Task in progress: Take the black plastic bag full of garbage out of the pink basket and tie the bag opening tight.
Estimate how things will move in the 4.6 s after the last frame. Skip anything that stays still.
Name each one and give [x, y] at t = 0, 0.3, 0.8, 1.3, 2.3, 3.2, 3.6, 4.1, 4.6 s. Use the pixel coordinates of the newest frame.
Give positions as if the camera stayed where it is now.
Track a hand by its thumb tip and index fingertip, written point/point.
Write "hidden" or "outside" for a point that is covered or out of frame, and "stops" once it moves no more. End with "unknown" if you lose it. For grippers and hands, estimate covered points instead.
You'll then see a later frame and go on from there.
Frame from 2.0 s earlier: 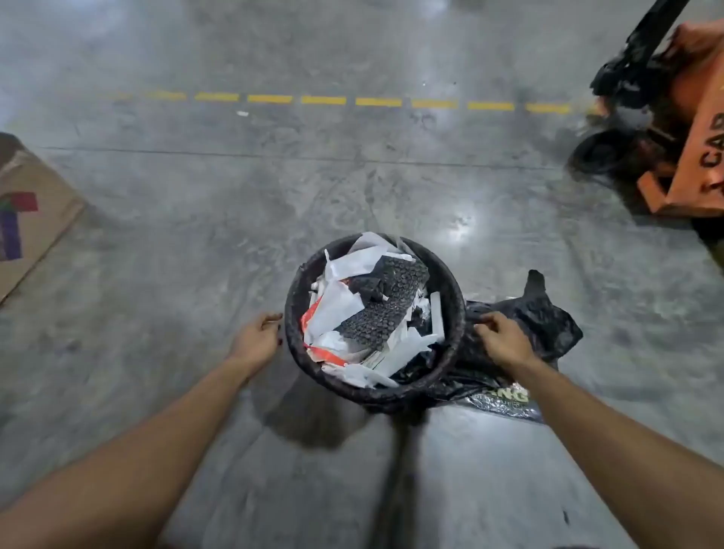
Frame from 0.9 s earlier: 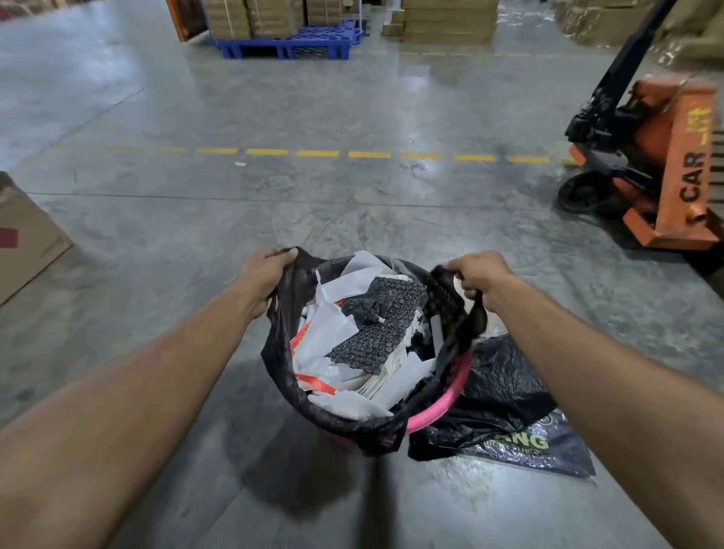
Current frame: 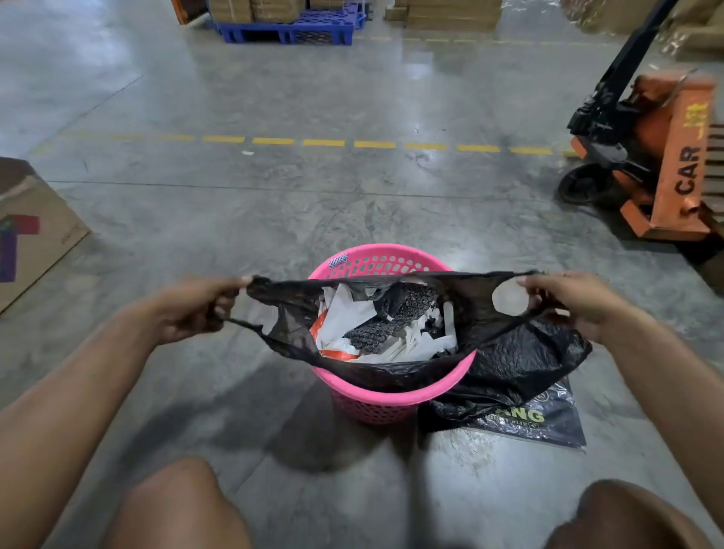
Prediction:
black plastic bag full of garbage: [385, 328] [385, 320] [391, 336] [391, 339] [392, 347] [388, 340] [387, 339] [392, 347] [389, 346]
left hand: [255, 283]/[232, 289] [284, 226]/[289, 232] [411, 292]/[423, 246] [422, 256]/[432, 281] [399, 310]/[396, 304] [334, 322]/[326, 306] [358, 294]/[367, 311] [396, 287]/[405, 305] [382, 284]/[398, 296]
right hand: [514, 284]/[527, 290] [502, 239]/[509, 245] [448, 270]/[456, 274] [444, 280]/[431, 260] [433, 281]/[421, 260] [440, 313]/[444, 314] [443, 309]/[444, 310] [402, 274]/[401, 265] [413, 298]/[412, 299]

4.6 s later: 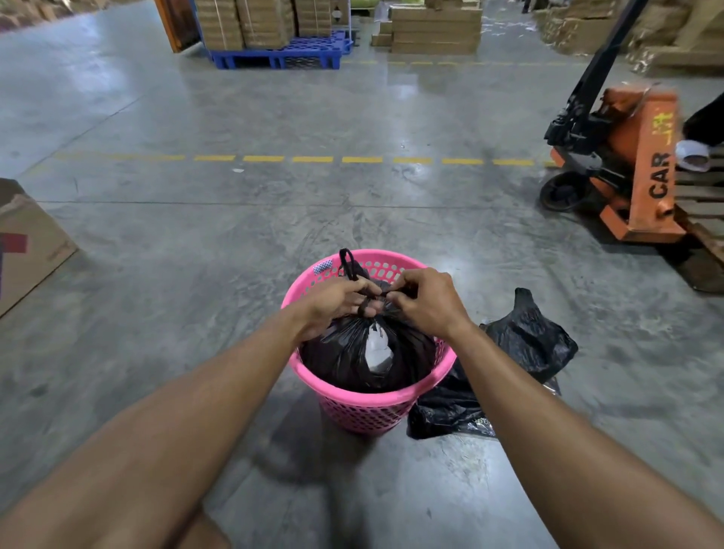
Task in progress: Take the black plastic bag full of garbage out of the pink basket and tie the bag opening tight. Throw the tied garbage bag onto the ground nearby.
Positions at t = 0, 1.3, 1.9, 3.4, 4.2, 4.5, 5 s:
black plastic bag full of garbage: [370, 345] [363, 344] [381, 341] outside outside outside outside
left hand: [362, 285]/[378, 297] [348, 310]/[351, 302] [365, 321]/[361, 312] outside outside outside outside
right hand: [392, 298]/[392, 299] [392, 314]/[394, 313] [450, 306]/[456, 302] outside outside outside outside

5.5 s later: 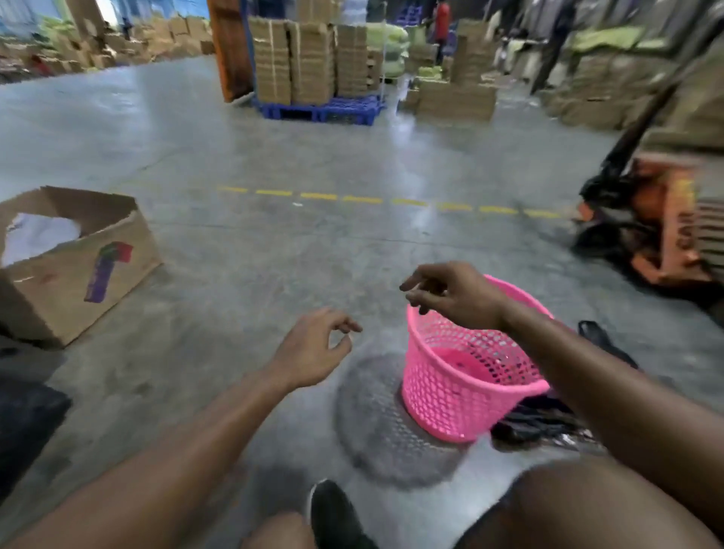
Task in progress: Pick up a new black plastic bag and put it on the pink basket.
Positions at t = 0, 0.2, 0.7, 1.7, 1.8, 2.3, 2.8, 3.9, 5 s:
pink plastic basket: [469, 362] [469, 362] [483, 345] [485, 337] [486, 337] [510, 345] stops
empty black plastic bag: [549, 408] [549, 408] [549, 408] [566, 387] [579, 374] [639, 254] [496, 291] [451, 352] [472, 346]
left hand: [353, 342]/[363, 335] [475, 377]/[475, 364] [544, 400]/[515, 395] [524, 395]/[507, 392] [526, 393]/[507, 392] [548, 292]/[523, 300] [483, 264]/[470, 271] [459, 288]/[449, 299] [434, 299]/[440, 308]
right hand: [416, 295]/[413, 293] [524, 289]/[520, 290] [665, 375]/[681, 358] [608, 365]/[600, 367] [621, 356]/[611, 358] [723, 234]/[697, 233] [532, 314]/[534, 311] [486, 336]/[503, 338] [579, 317]/[570, 311]

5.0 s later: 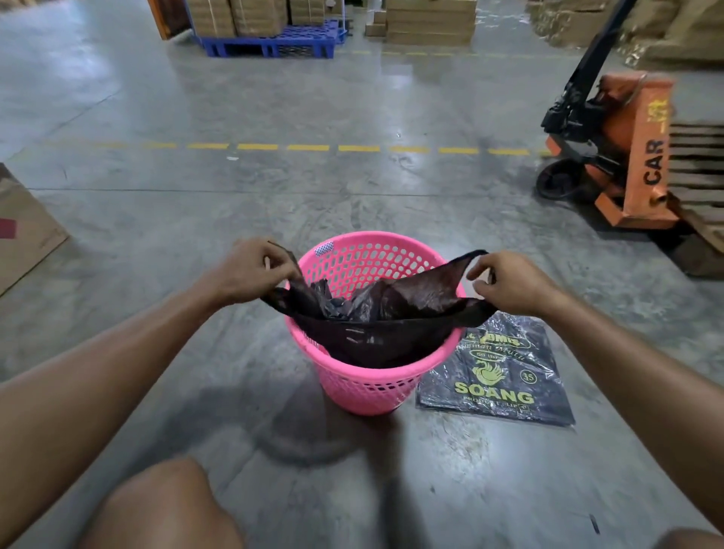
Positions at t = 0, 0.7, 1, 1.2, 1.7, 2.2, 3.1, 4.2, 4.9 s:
empty black plastic bag: [379, 317] [374, 327] [365, 334] [368, 320] [367, 323] [372, 314] [372, 333] [381, 301] [381, 299]
left hand: [289, 273]/[297, 284] [273, 372]/[276, 293] [281, 374]/[261, 294] [288, 331]/[276, 274] [295, 261]/[287, 255] [321, 243]/[315, 248] [308, 276]/[319, 288] [311, 298]/[284, 290] [301, 303]/[290, 268]
right hand: [476, 284]/[469, 276] [470, 356]/[493, 301] [461, 363]/[483, 313] [469, 305]/[472, 303] [441, 266]/[446, 263] [426, 246]/[430, 250] [433, 265]/[436, 281] [446, 307]/[466, 304] [354, 328]/[364, 308]

